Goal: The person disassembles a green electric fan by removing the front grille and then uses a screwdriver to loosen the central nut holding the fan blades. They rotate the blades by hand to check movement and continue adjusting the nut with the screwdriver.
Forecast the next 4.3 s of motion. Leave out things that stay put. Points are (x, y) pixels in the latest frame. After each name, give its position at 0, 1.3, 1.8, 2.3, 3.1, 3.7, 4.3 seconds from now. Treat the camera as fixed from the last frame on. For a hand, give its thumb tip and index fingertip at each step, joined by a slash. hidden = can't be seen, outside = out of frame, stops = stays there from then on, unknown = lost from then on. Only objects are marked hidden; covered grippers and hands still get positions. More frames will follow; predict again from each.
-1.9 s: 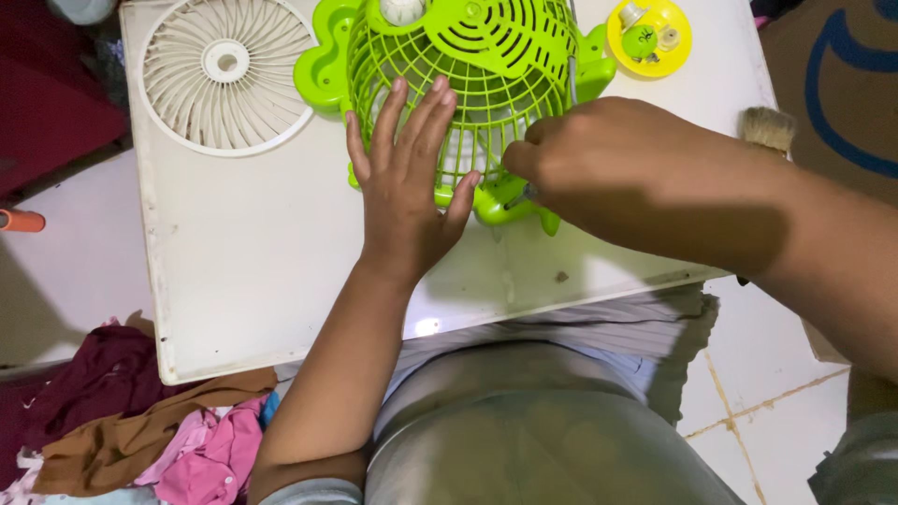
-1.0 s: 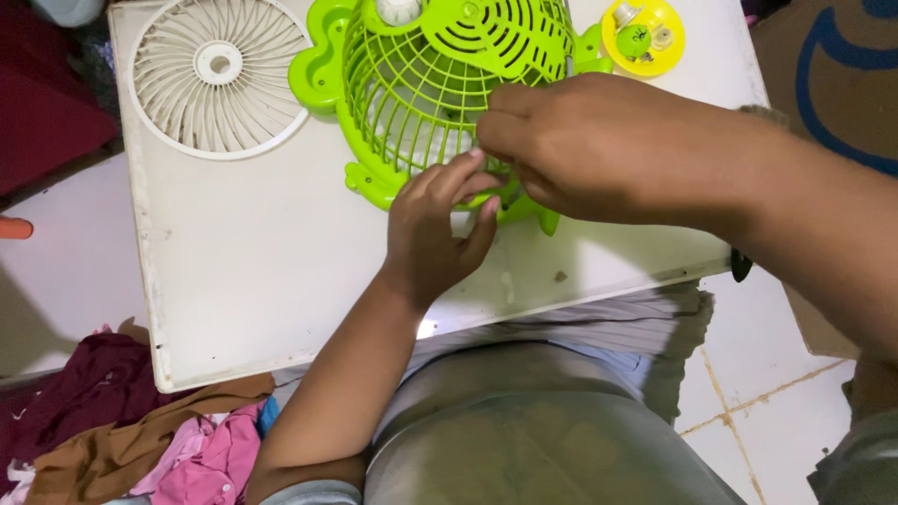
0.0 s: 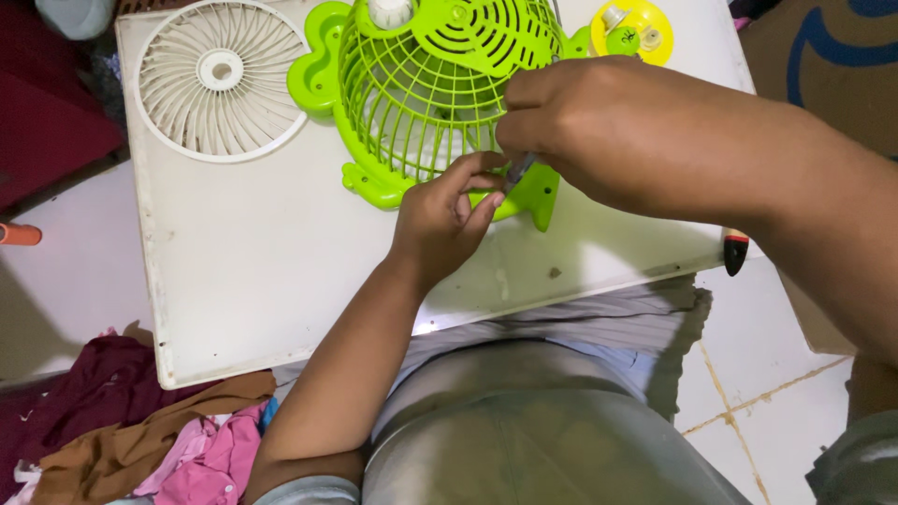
left hand: (500, 200)/(497, 160) (506, 207)/(504, 176) stops
right hand: (564, 162)/(530, 156) (539, 172)/(552, 149) (521, 197)/(516, 147) (557, 180)/(520, 166) (555, 181)/(504, 183) (544, 183)/(540, 164) (526, 194)/(551, 151)

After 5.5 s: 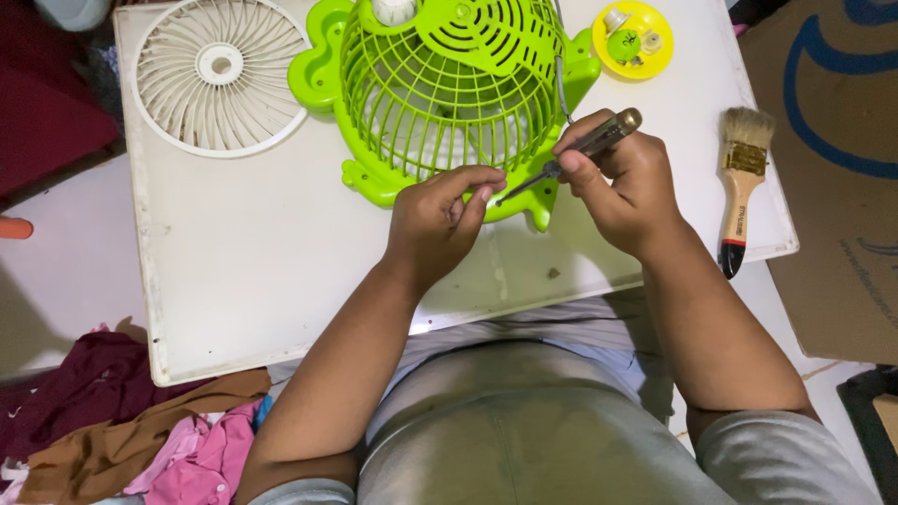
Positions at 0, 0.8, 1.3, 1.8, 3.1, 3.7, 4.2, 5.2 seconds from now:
clear-handled screwdriver with brass cap: (570, 156) (663, 149) (626, 161) (603, 152) (593, 156) (591, 151) (590, 159) (598, 162)
left hand: (489, 193)/(497, 174) (544, 255)/(565, 227) (534, 251)/(558, 236) (538, 227)/(548, 196) (554, 195)/(562, 153) (558, 187)/(539, 171) (563, 193)/(542, 173) (565, 192)/(538, 178)
right hand: (565, 153)/(563, 154) (700, 129)/(675, 139) (622, 154)/(621, 157) (585, 161)/(593, 158) (567, 175)/(587, 167) (589, 153)/(636, 119) (606, 145)/(620, 130) (617, 133)/(651, 126)

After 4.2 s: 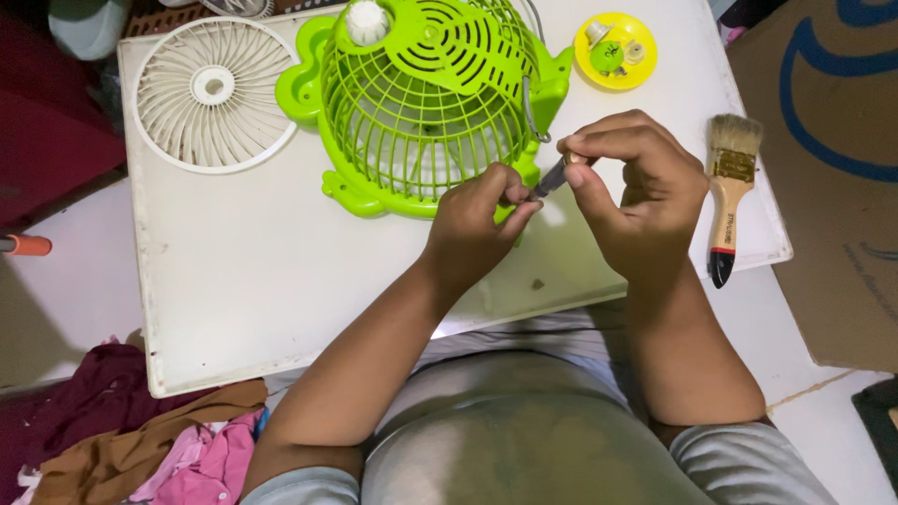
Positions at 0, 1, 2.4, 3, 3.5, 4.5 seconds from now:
left hand: (539, 208)/(516, 190) (540, 207)/(512, 195) (540, 210)/(509, 148) (551, 184)/(557, 115) (566, 188)/(577, 148) (553, 174)/(591, 122)
right hand: (568, 164)/(579, 149) (577, 152)/(609, 144) (583, 159)/(572, 132) (568, 171)/(561, 138) (515, 205)/(528, 196) (525, 202)/(527, 193)

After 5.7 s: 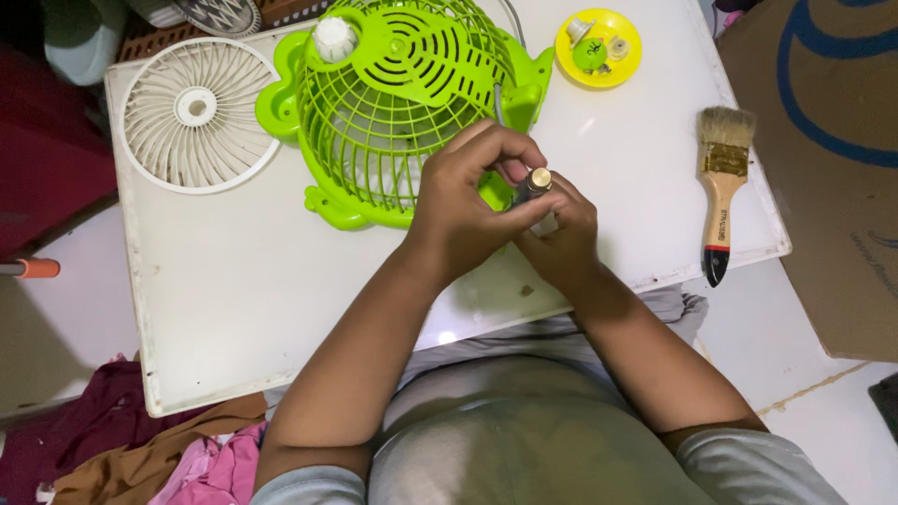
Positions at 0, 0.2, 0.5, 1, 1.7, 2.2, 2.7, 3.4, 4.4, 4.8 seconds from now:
clear-handled screwdriver with brass cap: (530, 187) (529, 188) (532, 168) (537, 193) (531, 215) hidden hidden (538, 179) stops
left hand: (555, 199)/(533, 165) (548, 200)/(547, 160) (529, 187)/(559, 126) (556, 207)/(551, 166) (529, 214)/(574, 181) (545, 194)/(559, 167) (539, 187)/(560, 149) (537, 176)/(587, 148) (541, 199)/(593, 173) (550, 180)/(563, 137)
right hand: (508, 212)/(518, 176) (503, 212)/(520, 179) (511, 209)/(520, 198) (501, 214)/(511, 189) (509, 213)/(517, 204) (567, 186)/(558, 176) (591, 169)/(571, 171) (586, 169)/(573, 177) stops

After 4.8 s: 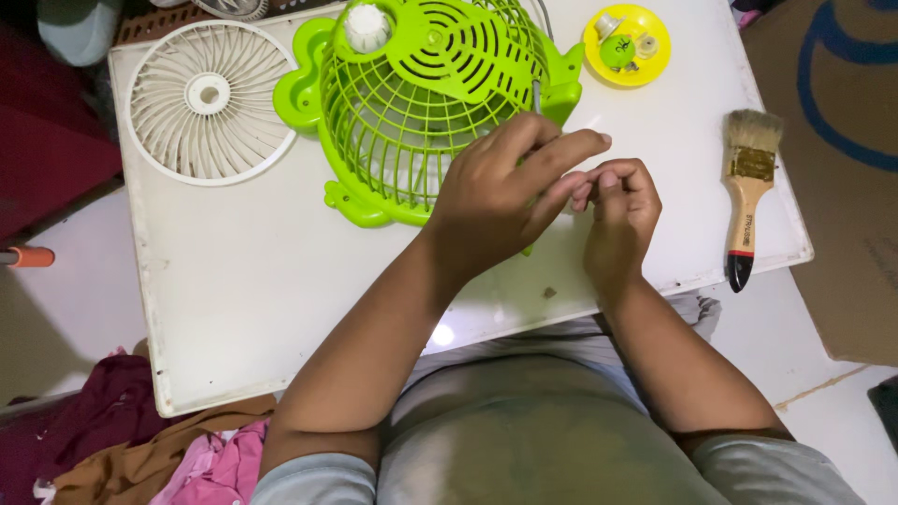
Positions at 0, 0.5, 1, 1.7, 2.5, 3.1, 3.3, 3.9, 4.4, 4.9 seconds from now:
clear-handled screwdriver with brass cap: hidden hidden hidden (325, 195) (317, 194) (453, 180) (483, 174) (607, 168) (629, 164) (634, 174)
left hand: (582, 179)/(600, 135) (583, 195)/(598, 143) (571, 201)/(581, 146) (582, 206)/(568, 123) (578, 208)/(562, 117) (519, 161)/(518, 132) (515, 163)/(518, 149) (519, 168)/(521, 157) (512, 162)/(519, 149) (480, 213)/(482, 193)
right hand: (607, 171)/(593, 180) (605, 173)/(591, 184) (634, 179)/(625, 176) (557, 182)/(608, 154) (581, 197)/(588, 151) (628, 156)/(641, 131) (651, 145)/(664, 121) (658, 104)/(662, 90) (630, 109)/(642, 108) (631, 113)/(650, 105)

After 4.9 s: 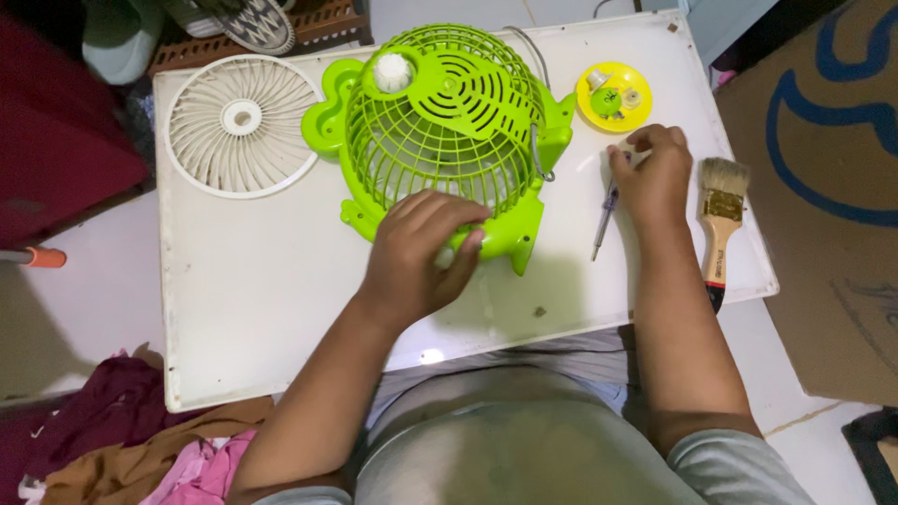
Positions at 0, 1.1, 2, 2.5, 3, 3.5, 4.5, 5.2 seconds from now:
green frog-shaped electric fan: (442, 142) (442, 142) (444, 175) (451, 203) (441, 234) (435, 206) (434, 184) (430, 181)
clear-handled screwdriver with brass cap: (609, 205) (572, 204) stops
left hand: (478, 232)/(481, 215) (359, 232)/(321, 190) (314, 262)/(285, 218) (327, 266)/(322, 222) (301, 309)/(255, 269) (280, 285)/(202, 195) (281, 144)/(250, 97) (286, 136)/(270, 106)
right hand: (614, 152)/(631, 146) (569, 190)/(596, 155) (539, 271)/(541, 231) (554, 286)/(565, 253) (592, 276)/(600, 239) (599, 190)/(607, 160) (547, 84)/(538, 107) (563, 50)/(522, 83)

